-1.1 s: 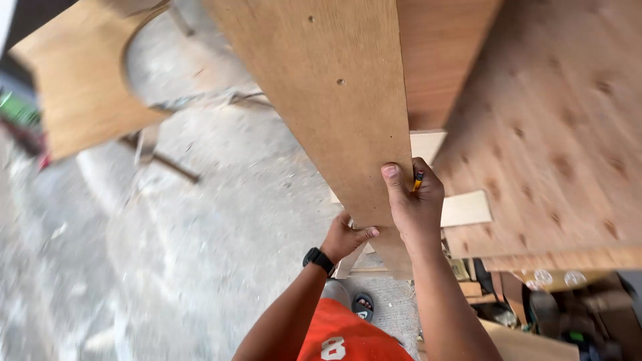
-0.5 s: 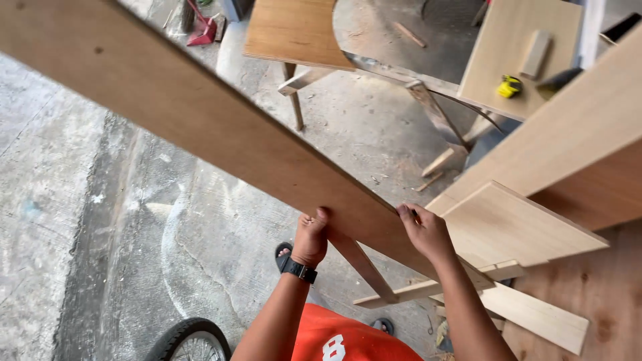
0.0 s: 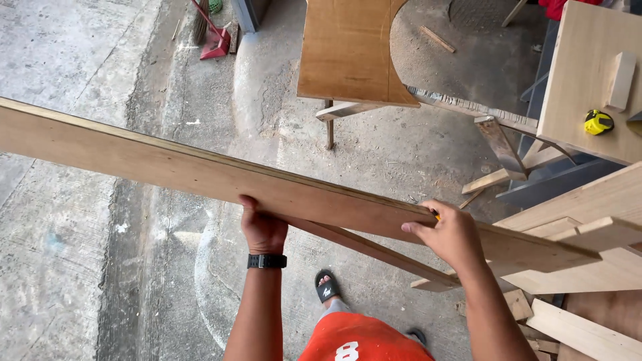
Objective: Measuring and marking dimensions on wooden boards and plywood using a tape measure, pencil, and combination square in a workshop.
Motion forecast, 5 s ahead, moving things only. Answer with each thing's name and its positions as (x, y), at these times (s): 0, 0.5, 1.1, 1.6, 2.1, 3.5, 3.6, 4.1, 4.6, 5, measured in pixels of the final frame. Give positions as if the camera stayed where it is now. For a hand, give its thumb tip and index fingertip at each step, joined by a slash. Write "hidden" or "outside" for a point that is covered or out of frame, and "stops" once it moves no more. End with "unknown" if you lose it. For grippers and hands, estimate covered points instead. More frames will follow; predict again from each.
long wooden T-square guide with diagonal brace: (291, 198) (253, 135) (237, 66) (339, 46) (340, 64) (324, 81) (323, 83) (323, 83) (318, 71) (316, 68)
yellow pencil: (436, 215) (393, 141) (368, 110) (417, 103) (436, 100) (427, 120) (426, 121) (419, 119) (418, 116) (414, 108)
left hand: (238, 191)/(261, 178) (139, 128)/(177, 110) (140, 82)/(215, 56) (282, 83)/(281, 70) (311, 75)/(312, 65) (287, 88)/(286, 99) (287, 89)/(286, 102) (286, 96)/(286, 104) (279, 79)/(277, 89) (280, 75)/(279, 85)
right hand: (412, 230)/(420, 215) (359, 145)/(370, 120) (360, 72)/(350, 60) (410, 53)/(411, 48) (437, 71)/(440, 77) (420, 93)/(427, 104) (419, 95)/(427, 106) (419, 91)/(425, 103) (414, 89)/(420, 100) (411, 82)/(414, 94)

